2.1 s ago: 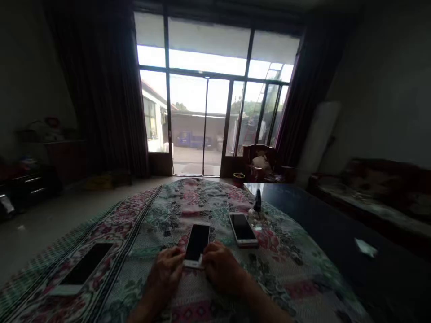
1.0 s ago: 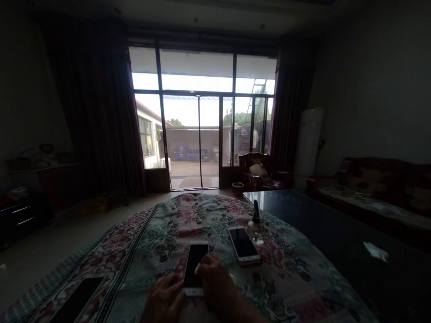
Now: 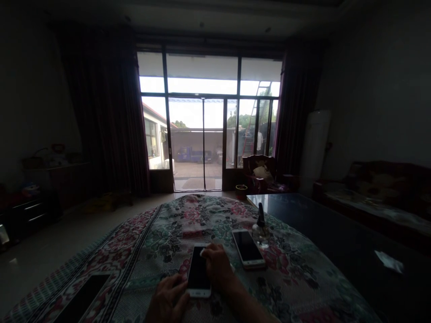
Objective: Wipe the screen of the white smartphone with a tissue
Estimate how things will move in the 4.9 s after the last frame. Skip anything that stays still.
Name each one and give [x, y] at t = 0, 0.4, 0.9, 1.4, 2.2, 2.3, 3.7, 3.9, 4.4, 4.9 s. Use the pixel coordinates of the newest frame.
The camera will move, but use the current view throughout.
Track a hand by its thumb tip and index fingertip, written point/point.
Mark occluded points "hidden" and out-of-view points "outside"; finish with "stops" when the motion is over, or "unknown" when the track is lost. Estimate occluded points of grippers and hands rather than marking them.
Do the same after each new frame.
small wad of white tissue: [203, 253] [193, 290] [200, 248] [198, 258] [196, 244] [196, 242] [194, 262] [191, 279] [202, 251] [207, 250]
left hand: [186, 291]/[189, 281] [186, 293]/[189, 283] [187, 292]/[191, 282] [187, 293]/[190, 282] [187, 292]/[191, 282] [187, 292]/[192, 283] [185, 292]/[189, 288] [185, 292]/[187, 292] [186, 291]/[190, 284] [186, 290]/[189, 283]
right hand: [209, 256]/[200, 257] [194, 300]/[191, 303] [205, 248]/[198, 252] [203, 265]/[194, 266] [202, 248]/[194, 252] [201, 246]/[195, 250] [198, 272]/[189, 269] [193, 290]/[185, 290] [208, 255]/[198, 255] [215, 256]/[205, 251]

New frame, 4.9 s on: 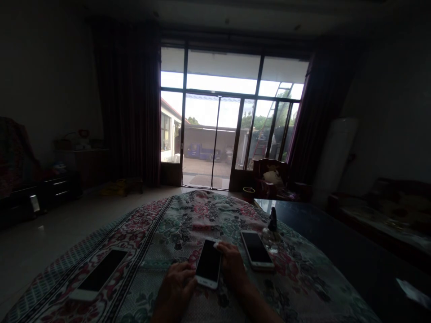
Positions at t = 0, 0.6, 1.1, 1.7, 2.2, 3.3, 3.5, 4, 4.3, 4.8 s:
small wad of white tissue: [216, 245] [213, 264] [209, 279] [206, 273] [205, 254] [199, 248] [195, 257] [197, 275] [197, 280] [198, 282]
left hand: [195, 279]/[198, 273] [194, 278]/[197, 272] [193, 280]/[194, 275] [193, 280]/[195, 276] [194, 279]/[196, 276] [195, 278]/[199, 276] [194, 277]/[199, 277] [191, 279]/[195, 278] [190, 271]/[201, 263] [190, 270]/[201, 265]
right hand: [224, 252]/[214, 246] [222, 274]/[210, 265] [219, 291]/[205, 286] [211, 281]/[202, 277] [210, 258]/[201, 257] [205, 251]/[195, 252] [199, 265]/[193, 263] [201, 285]/[191, 283] [202, 284]/[195, 286] [203, 288]/[197, 294]

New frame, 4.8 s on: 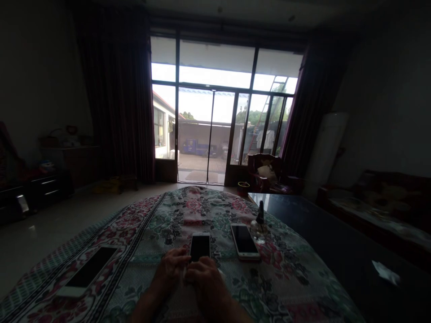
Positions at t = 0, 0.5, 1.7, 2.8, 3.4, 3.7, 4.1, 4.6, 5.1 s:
small wad of white tissue: [186, 273] [189, 275] [202, 271] hidden [196, 273] [202, 257] [202, 239] [204, 231] [199, 238]
right hand: [190, 277]/[185, 284] [196, 281]/[188, 286] [207, 274]/[203, 277] unknown

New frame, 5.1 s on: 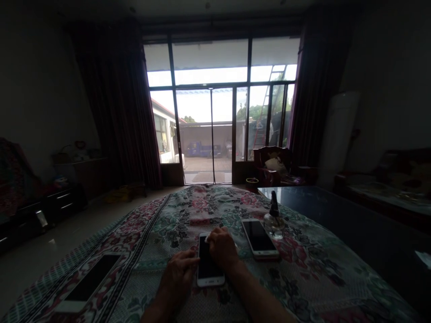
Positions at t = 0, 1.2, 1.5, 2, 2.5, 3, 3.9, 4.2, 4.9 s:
white smartphone: [210, 259] [209, 263] [209, 261] [210, 249] [209, 251] [210, 252] [209, 253] [209, 253] [209, 248]
small wad of white tissue: [207, 240] [202, 246] [200, 247] [200, 245] [199, 242] [199, 240] [198, 237] [198, 240] [200, 253]
left hand: [188, 266]/[201, 259] [199, 289]/[204, 273] [200, 289]/[205, 264] [202, 274]/[208, 262] [201, 275]/[206, 269] [202, 275]/[205, 268] [203, 274]/[206, 269] stops
right hand: [212, 240]/[206, 243] [205, 246]/[199, 253] [205, 250]/[201, 259] [206, 229]/[202, 235] [203, 244]/[198, 251] [202, 233]/[197, 238] [204, 235]/[197, 240] [203, 239]/[197, 243] [209, 261]/[200, 264]

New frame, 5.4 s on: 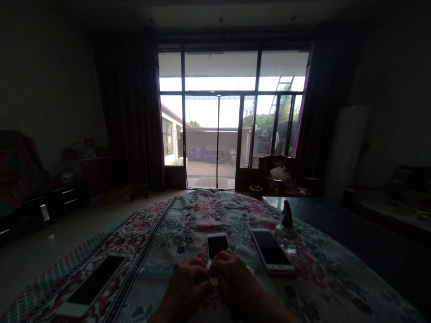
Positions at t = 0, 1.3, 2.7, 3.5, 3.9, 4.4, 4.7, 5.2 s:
white smartphone: [219, 256] [220, 255] [219, 256] [213, 269] stops
small wad of white tissue: [209, 265] hidden [227, 256] [219, 268] [217, 256] [219, 243] [219, 245] [213, 251]
left hand: [209, 284]/[213, 287] [207, 280]/[208, 255] [210, 283]/[212, 262] [200, 268]/[203, 271] [198, 272]/[206, 265] [198, 274]/[207, 260] stops
right hand: [218, 271]/[211, 277] [216, 274]/[211, 284] [235, 260]/[227, 256] [228, 273]/[220, 271] [222, 258]/[216, 265] [223, 243]/[217, 245] [224, 248]/[218, 249] [218, 252]/[213, 257]

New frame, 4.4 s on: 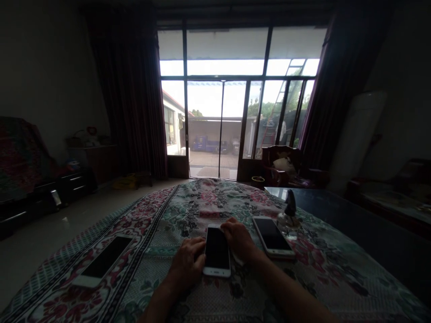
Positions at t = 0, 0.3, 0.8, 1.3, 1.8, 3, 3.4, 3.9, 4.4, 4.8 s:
white smartphone: [217, 250] [217, 250] [216, 250] [215, 250] [217, 250] [218, 252] [219, 254] [219, 252] [215, 241] [214, 239]
small wad of white tissue: [222, 228] [222, 230] [216, 235] [215, 238] [213, 231] [215, 250] [212, 231] [218, 226] [213, 225] [208, 227]
left hand: [201, 255]/[210, 243] [202, 255]/[211, 243] [203, 255]/[212, 245] [203, 255]/[211, 244] [202, 255]/[211, 244] [202, 255]/[214, 245] [203, 256]/[215, 245] [211, 276]/[216, 248] [211, 261]/[211, 245] [213, 260]/[212, 249]
right hand: [225, 228]/[219, 230] [227, 232]/[221, 233] [220, 237]/[215, 240] [220, 247]/[213, 246] [218, 232]/[211, 235] [224, 254]/[212, 255] [221, 232]/[211, 234] [224, 226]/[215, 225] [217, 227]/[209, 226] [213, 231]/[205, 230]

